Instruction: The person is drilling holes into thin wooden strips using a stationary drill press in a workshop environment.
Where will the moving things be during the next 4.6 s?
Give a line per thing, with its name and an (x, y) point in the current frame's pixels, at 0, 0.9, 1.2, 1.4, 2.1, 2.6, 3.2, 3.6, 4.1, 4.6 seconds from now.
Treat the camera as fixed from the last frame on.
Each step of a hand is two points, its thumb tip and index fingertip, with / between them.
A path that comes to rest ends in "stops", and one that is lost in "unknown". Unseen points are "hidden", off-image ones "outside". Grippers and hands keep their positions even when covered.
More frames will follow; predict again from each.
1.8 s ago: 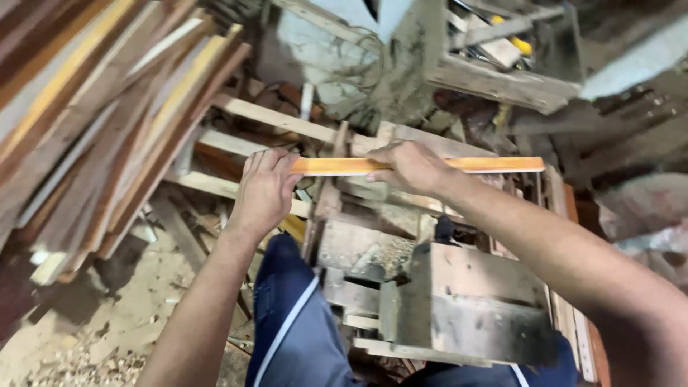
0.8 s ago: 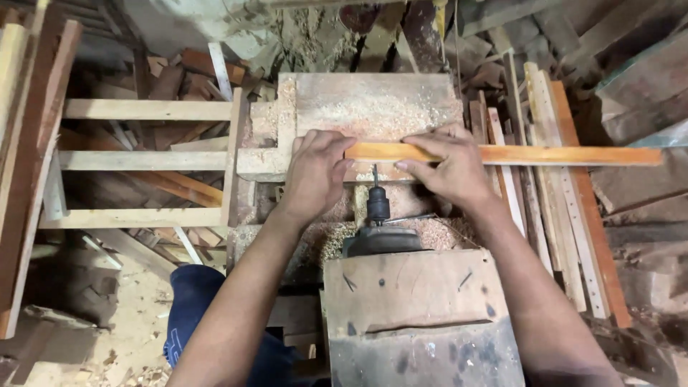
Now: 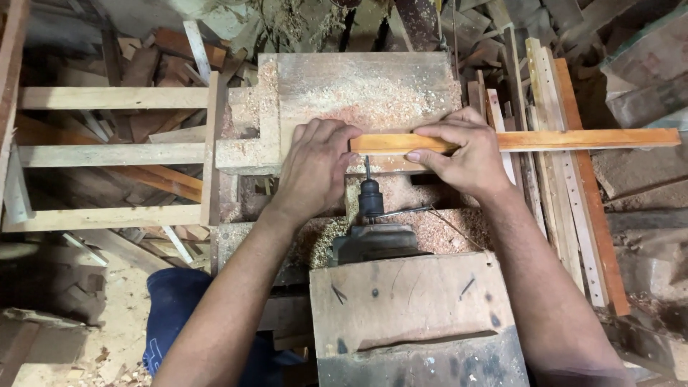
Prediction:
orange wooden strip with a white side: (512, 141) (493, 140) (489, 144) (481, 135) (468, 144) (449, 138) (420, 134) (406, 140) (399, 140) (398, 149)
left hand: (350, 156)/(357, 138) (348, 159)/(344, 137) (349, 161)/(344, 143) (341, 149)/(340, 132) (326, 166)/(325, 148) (331, 152)/(327, 133) (297, 151)/(291, 131) (348, 154)/(338, 132) (340, 158)/(330, 134) (339, 167)/(330, 142)
right hand: (411, 154)/(416, 134) (396, 156)/(402, 135) (396, 157)/(401, 136) (394, 154)/(400, 126) (402, 160)/(410, 137) (410, 156)/(419, 129) (430, 152)/(439, 128) (404, 155)/(414, 129) (402, 152)/(412, 131) (401, 162)/(410, 139)

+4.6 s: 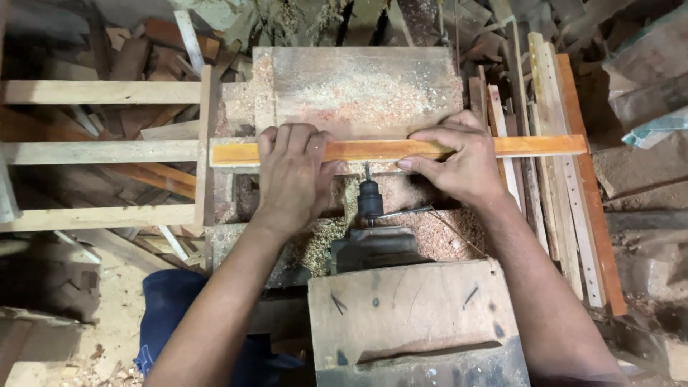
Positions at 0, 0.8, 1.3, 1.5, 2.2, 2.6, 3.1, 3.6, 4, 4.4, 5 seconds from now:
orange wooden strip with a white side: (398, 149) (379, 143) (371, 136) (362, 140) (350, 136) (344, 142) (336, 137) (326, 144) (313, 140) (306, 143) (295, 141)
left hand: (337, 167)/(328, 142) (338, 156)/(326, 134) (327, 154)/(321, 129) (339, 159)/(331, 133) (326, 155)/(315, 132) (338, 158)/(330, 135) (329, 154)/(320, 132) (337, 159)/(328, 137) (326, 154)/(319, 132) (340, 157)/(332, 134) (326, 154)/(320, 131)
right hand: (401, 163)/(411, 139) (397, 157)/(406, 135) (406, 154)/(414, 129) (397, 157)/(406, 132) (407, 154)/(415, 127) (404, 157)/(414, 133) (409, 156)/(421, 126) (402, 157)/(412, 135) (407, 154)/(416, 127) (405, 156)/(415, 133) (412, 152)/(423, 126)

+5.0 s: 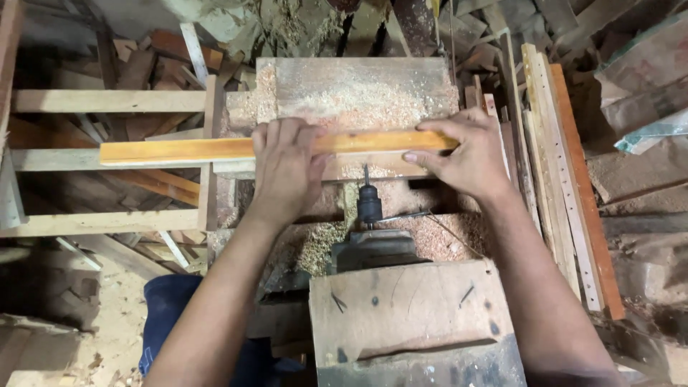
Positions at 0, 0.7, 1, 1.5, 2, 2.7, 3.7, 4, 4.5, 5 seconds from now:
orange wooden strip with a white side: (296, 147) (288, 152) (277, 149) (220, 149) (217, 154) (199, 151) (180, 153) (184, 155) (178, 156) (246, 153)
left hand: (326, 159)/(320, 138) (336, 163)/(331, 141) (321, 158)/(320, 141) (346, 164)/(343, 140) (346, 161)/(342, 143) (341, 165)/(337, 140) (341, 165)/(337, 141) (340, 163)/(335, 143) (340, 168)/(336, 148) (299, 171)/(307, 150)
right hand: (410, 158)/(420, 133) (405, 160)/(415, 138) (413, 159)/(421, 134) (398, 159)/(400, 134) (397, 163)/(399, 139) (392, 159)/(389, 136) (380, 161)/(378, 139) (378, 162)/(377, 140) (381, 165)/(378, 143) (390, 181)/(394, 119)

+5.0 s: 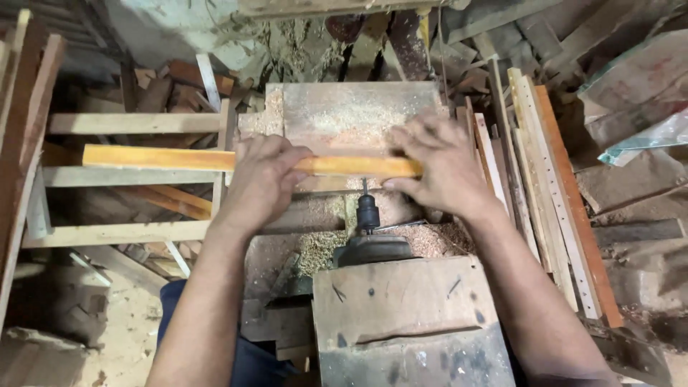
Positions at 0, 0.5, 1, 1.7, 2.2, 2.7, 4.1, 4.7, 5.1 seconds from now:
orange wooden strip with a white side: (258, 162) (341, 142) (470, 145) (530, 162) (525, 166) stops
orange wooden strip: hidden hidden hidden hidden outside outside outside outside (195, 170)
left hand: (304, 180)/(311, 161) (352, 172)/(340, 166) (495, 211)/(471, 197) (548, 238)/(539, 210) (396, 158)/(366, 122) (121, 248)/(128, 265) outside (48, 137)/(63, 120) (189, 143)/(192, 137)
right hand: (386, 188)/(388, 132) (469, 215)/(468, 194) (550, 256)/(558, 240) (555, 253)/(569, 239) (494, 201)/(492, 182) (183, 221)/(175, 193) outside (113, 151)/(118, 140) (350, 169)/(336, 151)

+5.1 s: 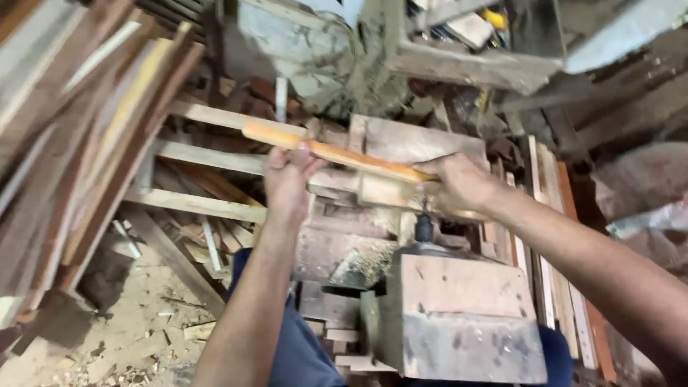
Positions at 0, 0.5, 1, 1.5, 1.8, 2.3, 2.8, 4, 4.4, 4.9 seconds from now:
orange wooden strip: (349, 159) (500, 185) (558, 186) (557, 180) (552, 184) (544, 183) (538, 186) (528, 184) (522, 182) (520, 184)
left hand: (304, 143)/(302, 140) (363, 179)/(362, 167) (415, 193)/(410, 181) (421, 196)/(425, 185) (420, 197)/(422, 190) (418, 196)/(420, 186) (412, 198)/(410, 189) (398, 199)/(402, 191) (392, 190)/(393, 180) (403, 194)/(404, 185)
right hand: (420, 189)/(409, 173) (502, 205)/(495, 186) (458, 200)/(461, 188) (452, 200)/(462, 188) (452, 200)/(460, 191) (445, 198)/(454, 187) (442, 199)/(450, 190) (458, 208)/(470, 199) (467, 202)/(480, 191) (466, 206)/(476, 197)

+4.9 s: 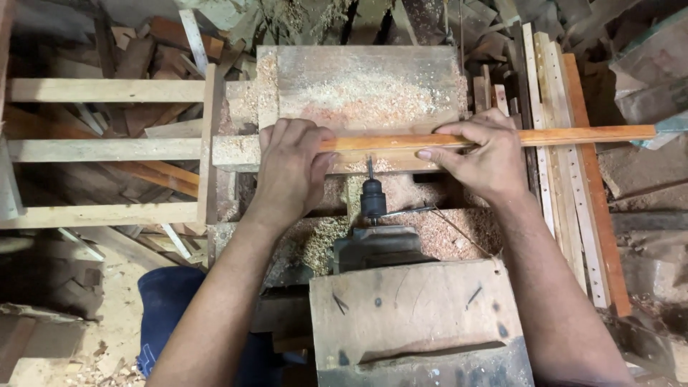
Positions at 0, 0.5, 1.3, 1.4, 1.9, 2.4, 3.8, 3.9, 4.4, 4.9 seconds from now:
orange wooden strip: (471, 140) (458, 142) (451, 135) (442, 138) (437, 146) (422, 141) (388, 143) (385, 142) (383, 149) (365, 144)
left hand: (333, 157)/(331, 144) (337, 159)/(346, 143) (327, 152)/(332, 137) (317, 158)/(318, 141) (315, 163)/(319, 151) (343, 158)/(336, 141) (346, 157)/(337, 139) (344, 159)/(336, 140) (340, 163)/(334, 146) (339, 157)/(333, 141)
right hand: (426, 154)/(439, 140) (405, 154)/(420, 135) (410, 148)/(422, 130) (411, 153)/(427, 132) (416, 162)/(431, 144) (396, 155)/(409, 135) (394, 156)/(407, 135) (392, 156)/(406, 135) (388, 159)/(402, 137) (399, 156)/(412, 135)

